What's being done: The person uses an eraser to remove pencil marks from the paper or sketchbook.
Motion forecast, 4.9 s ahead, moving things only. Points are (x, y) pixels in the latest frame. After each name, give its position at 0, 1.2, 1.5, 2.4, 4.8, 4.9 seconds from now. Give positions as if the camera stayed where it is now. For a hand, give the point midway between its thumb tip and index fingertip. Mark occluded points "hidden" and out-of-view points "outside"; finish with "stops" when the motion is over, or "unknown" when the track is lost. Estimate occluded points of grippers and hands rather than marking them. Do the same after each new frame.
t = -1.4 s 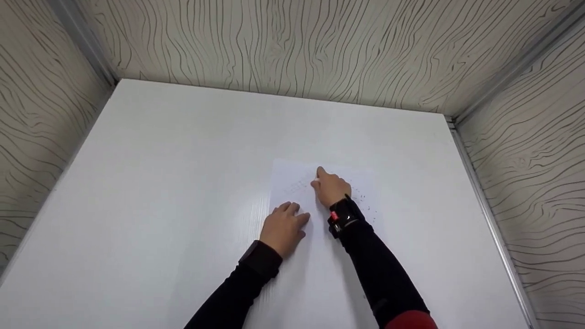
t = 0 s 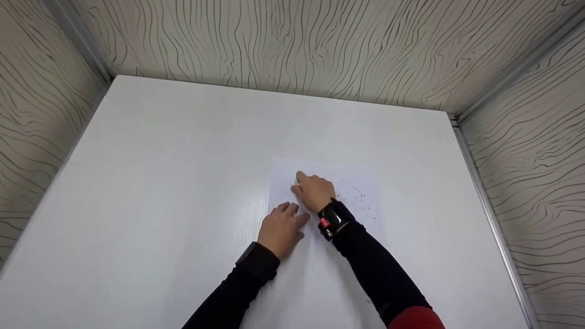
right hand: (306, 192) (313, 185) (326, 177) (311, 177) unknown

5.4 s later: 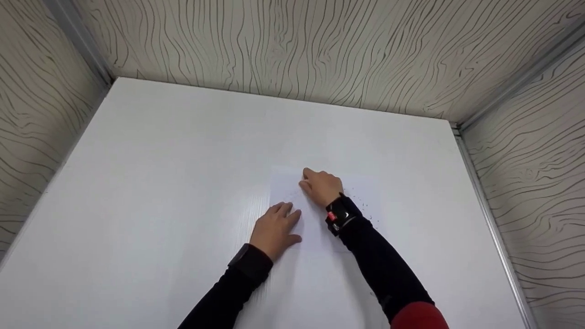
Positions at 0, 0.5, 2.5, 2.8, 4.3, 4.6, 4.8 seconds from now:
small white eraser: hidden (295, 181) (296, 191) (309, 183) hidden hidden hidden
right hand: (312, 189) (305, 190) (305, 200) (315, 194) (314, 192) (298, 199) (303, 192)

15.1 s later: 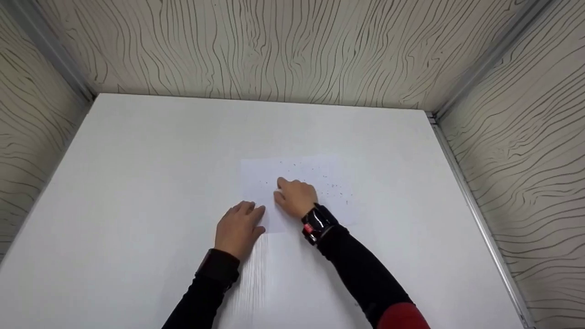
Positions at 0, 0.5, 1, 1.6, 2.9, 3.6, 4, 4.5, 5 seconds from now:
small white eraser: hidden (274, 178) (283, 178) (287, 192) (384, 197) stops
left hand: (271, 225) (270, 224) (270, 225) (269, 225) (270, 226) (266, 223) (248, 206) (254, 201) (255, 198)

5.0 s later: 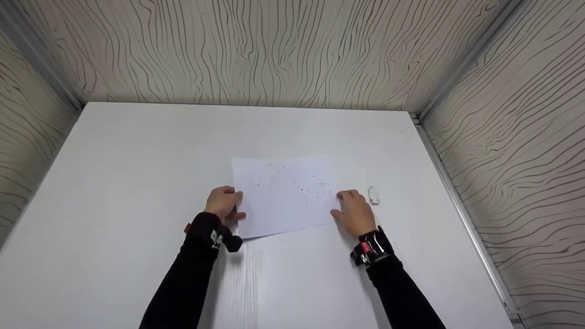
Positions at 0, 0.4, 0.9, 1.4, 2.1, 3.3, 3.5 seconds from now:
white sheet of paper: (286, 195) (287, 195) (292, 176) (336, 151) (340, 148) (339, 153) hidden
left hand: (246, 200) (250, 201) (265, 188) (309, 180) (313, 180) (302, 180) unknown

